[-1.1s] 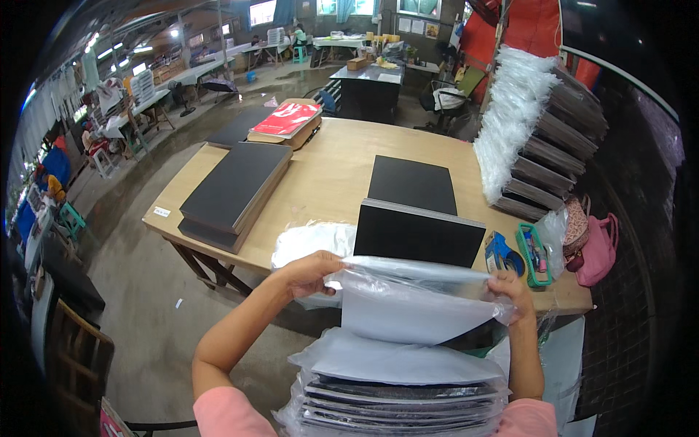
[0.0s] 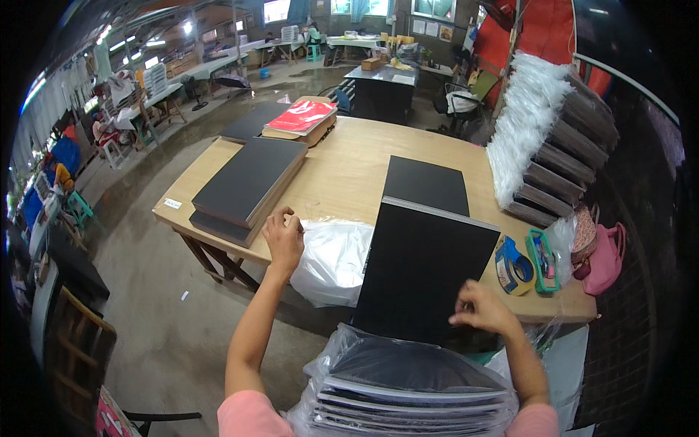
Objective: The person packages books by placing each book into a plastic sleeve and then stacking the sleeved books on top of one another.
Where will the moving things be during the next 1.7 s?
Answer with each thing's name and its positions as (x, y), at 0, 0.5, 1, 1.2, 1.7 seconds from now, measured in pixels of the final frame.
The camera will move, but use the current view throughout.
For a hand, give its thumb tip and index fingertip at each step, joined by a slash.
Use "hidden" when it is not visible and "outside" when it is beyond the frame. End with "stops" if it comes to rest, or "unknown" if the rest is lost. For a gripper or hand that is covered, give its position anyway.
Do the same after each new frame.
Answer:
empty clear plastic sleeve: (331, 262) (328, 252) (322, 245) (317, 246) (305, 278)
left hand: (299, 232)/(299, 226) (308, 217)/(303, 216) (327, 216)/(315, 190) (327, 212)/(315, 190) (293, 283)/(309, 287)
right hand: (450, 322)/(462, 313) (329, 215)/(327, 210) (335, 202)/(336, 200) (336, 201)/(336, 199) (349, 299)/(352, 306)

